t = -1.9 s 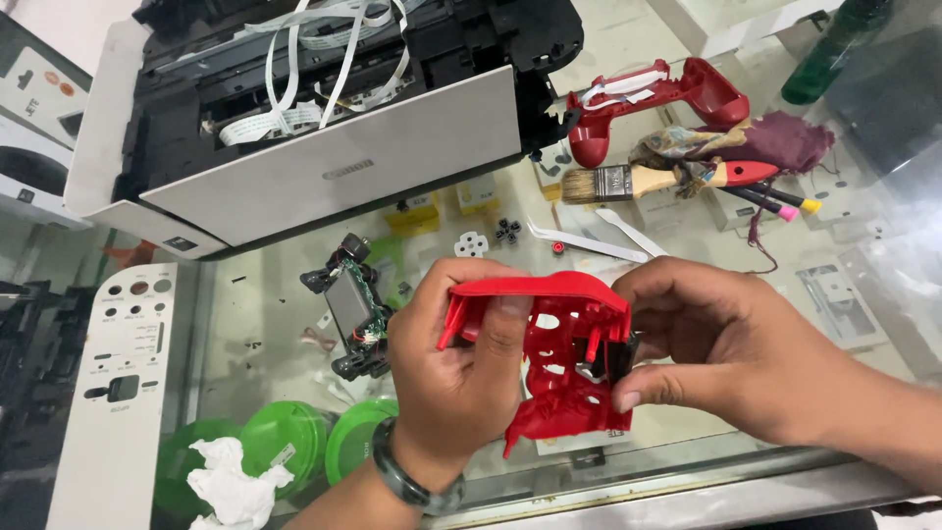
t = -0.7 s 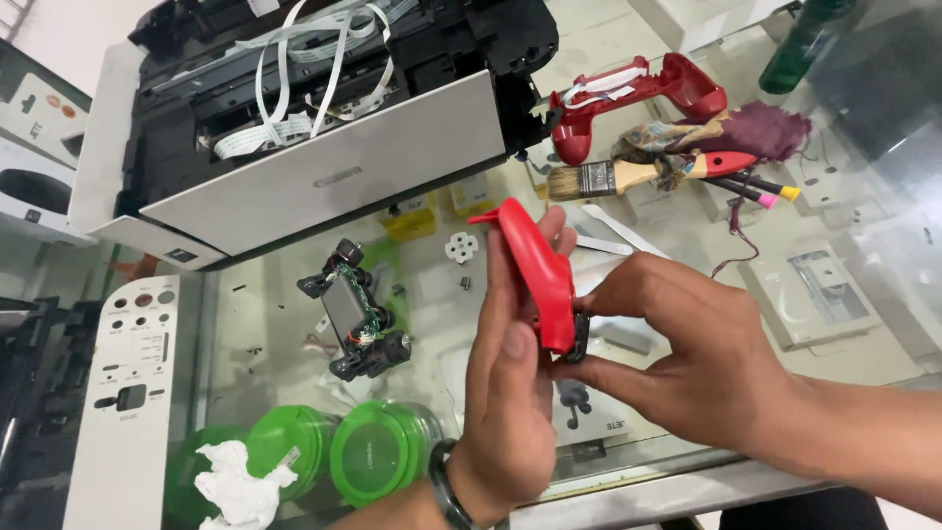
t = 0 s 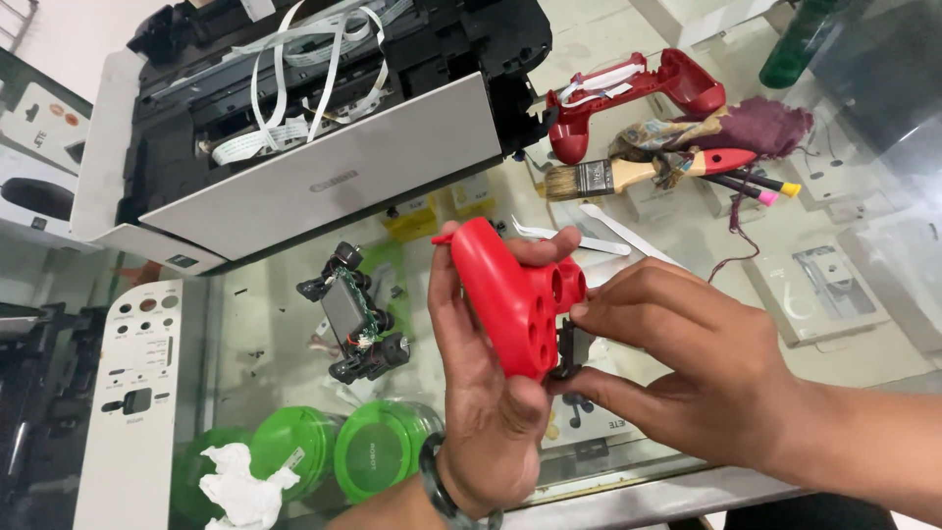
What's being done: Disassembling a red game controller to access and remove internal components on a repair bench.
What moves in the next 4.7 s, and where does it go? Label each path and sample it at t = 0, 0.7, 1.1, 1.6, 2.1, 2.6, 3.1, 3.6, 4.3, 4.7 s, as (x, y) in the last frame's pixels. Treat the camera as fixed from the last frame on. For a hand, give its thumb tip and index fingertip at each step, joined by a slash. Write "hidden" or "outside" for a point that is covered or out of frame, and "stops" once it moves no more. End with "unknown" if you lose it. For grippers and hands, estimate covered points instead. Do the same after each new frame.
red controller front shell: (518, 299) (537, 307) (518, 296) (554, 261) (561, 257) (563, 262) (579, 262) (573, 261) (571, 241) (573, 247)
black controller touchpad: (571, 349) (570, 353) (552, 363) (551, 320) (553, 319) (553, 314) (558, 297) (554, 300) (534, 261) (520, 270)
left hand: (519, 395)/(453, 229) (599, 358)/(484, 237) (550, 372)/(507, 245) (547, 326)/(524, 244) (555, 318)/(526, 262) (551, 305)/(521, 249) (545, 321)/(527, 227) (547, 323)/(521, 226) (551, 272)/(513, 205) (538, 273)/(547, 235)
right hand: (556, 389)/(575, 317) (589, 340)/(583, 327) (597, 353)/(638, 221) (571, 342)/(641, 316) (576, 341)/(642, 321) (587, 329)/(611, 327) (596, 305)/(579, 308) (592, 310)/(607, 319) (546, 314)/(554, 302) (611, 264)/(581, 275)

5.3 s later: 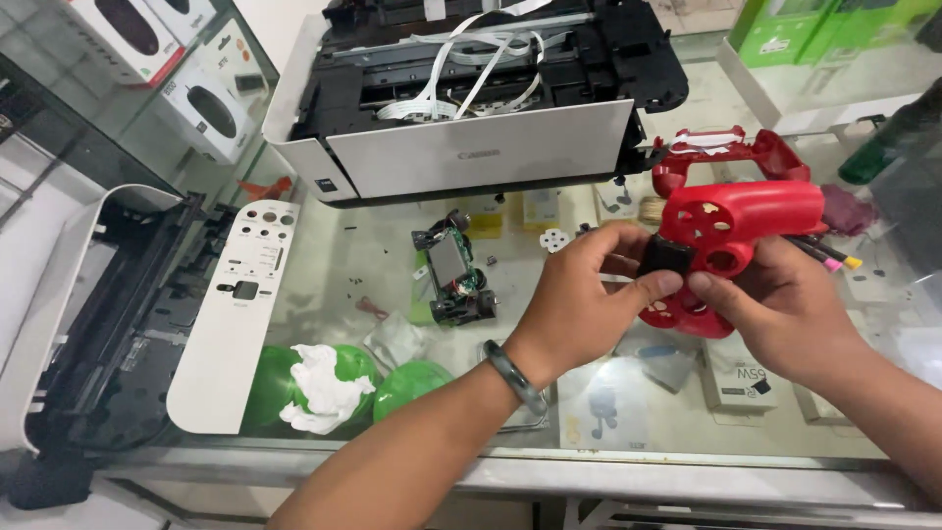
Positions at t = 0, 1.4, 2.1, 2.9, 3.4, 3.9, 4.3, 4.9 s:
red controller front shell: (714, 247) (720, 264) (722, 266) (727, 265) (715, 270) stops
black controller touchpad: (664, 265) (683, 287) (674, 280) (661, 283) (648, 271) (651, 279) (652, 282) (653, 288)
left hand: (675, 280)/(659, 253) (698, 297)/(695, 268) (683, 291)/(671, 269) (679, 285)/(661, 265) (659, 266)/(644, 254) (655, 272)/(648, 254) (657, 270)/(656, 260) (656, 276)/(656, 266)
right hand: (700, 280)/(707, 267) (698, 308)/(692, 273) (709, 289)/(698, 262) (710, 296)/(699, 255) (703, 296)/(694, 272) (715, 287)/(697, 264) stops

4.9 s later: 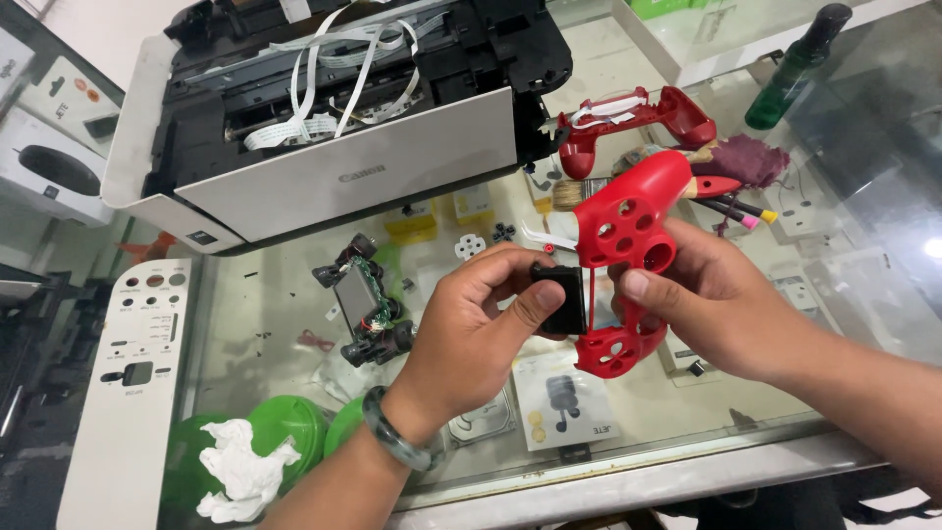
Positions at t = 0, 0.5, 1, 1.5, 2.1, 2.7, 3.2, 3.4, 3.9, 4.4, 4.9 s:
red controller front shell: (633, 261) (633, 267) (629, 270) (621, 268) (609, 276) (610, 268) (617, 272) (617, 270) (607, 274) (628, 241) (672, 272)
black controller touchpad: (559, 299) (567, 312) (568, 311) (566, 311) (553, 305) (552, 292) (556, 293) (559, 291) (544, 291) (524, 263) (527, 293)
left hand: (557, 289)/(562, 271) (571, 301)/(572, 293) (573, 301)/(573, 295) (573, 303)/(570, 294) (566, 292)/(561, 289) (562, 288)/(562, 273) (566, 288)/(564, 271) (571, 287)/(567, 268) (556, 275)/(555, 267) (528, 257)/(526, 251) (519, 288)/(534, 280)
right hand: (629, 277)/(609, 265) (637, 294)/(615, 279) (628, 294)/(605, 282) (621, 294)/(597, 277) (605, 298)/(596, 292) (601, 295)/(602, 286) (600, 294)/(600, 286) (600, 294)/(596, 278) (648, 258)/(600, 275) (641, 284)/(606, 265) (647, 304)/(665, 307)

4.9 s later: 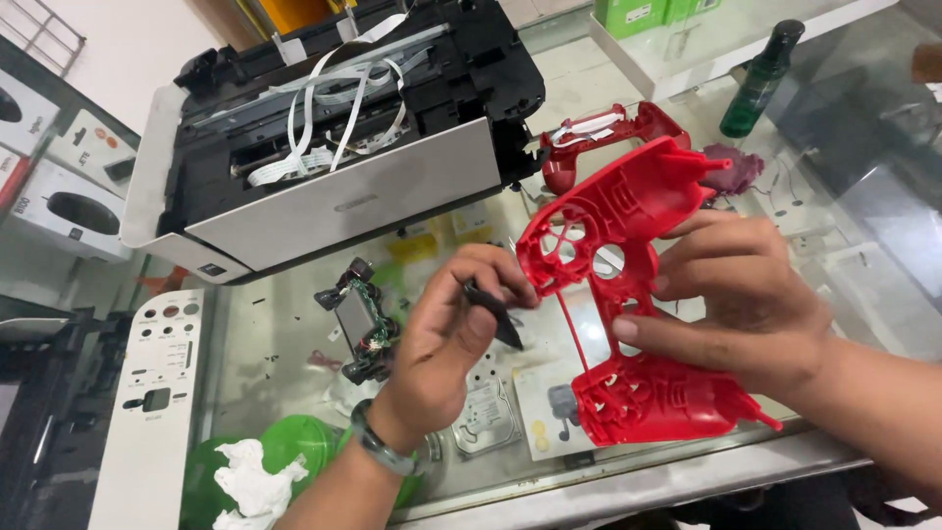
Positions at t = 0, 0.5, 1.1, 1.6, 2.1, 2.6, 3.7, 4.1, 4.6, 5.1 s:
red controller front shell: (630, 287) (574, 295) (584, 303) (591, 305) (614, 268) (604, 267) (607, 284) (592, 289) (591, 282) (598, 280)
black controller touchpad: (495, 314) (530, 326) (547, 349) (554, 356) (485, 290) (520, 292) (558, 299) (555, 311) (553, 304) (546, 298)
left hand: (485, 309)/(503, 301) (524, 320)/(530, 301) (552, 347)/(550, 330) (559, 355)/(557, 339) (480, 290)/(484, 274) (521, 301)/(512, 270) (519, 306)/(535, 281) (537, 307)/(534, 266) (542, 309)/(540, 270) (540, 305)/(542, 259)
right hand: (611, 317)/(624, 319) (616, 293)/(592, 291) (590, 333)/(585, 335) (590, 328)/(580, 334) (604, 289)/(591, 274) (601, 292)/(581, 265) (592, 301)/(584, 252) (582, 306)/(571, 255) (582, 298)/(568, 254) (589, 302)/(563, 240)

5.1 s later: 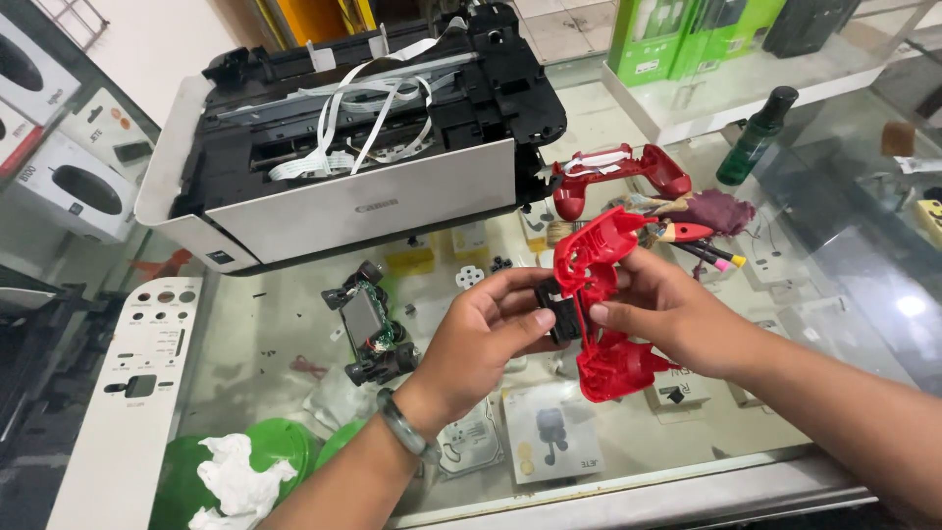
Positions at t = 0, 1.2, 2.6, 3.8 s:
red controller front shell: (606, 299) (630, 287) (610, 318) (629, 295)
black controller touchpad: (558, 311) (538, 299) (551, 312) (559, 309)
left hand: (553, 316)/(555, 273) (541, 313)/(531, 262) (552, 323)/(564, 312) (568, 330)/(568, 290)
right hand: (596, 319)/(575, 259) (611, 301)/(604, 268) (599, 306)/(583, 279) (612, 282)/(611, 249)

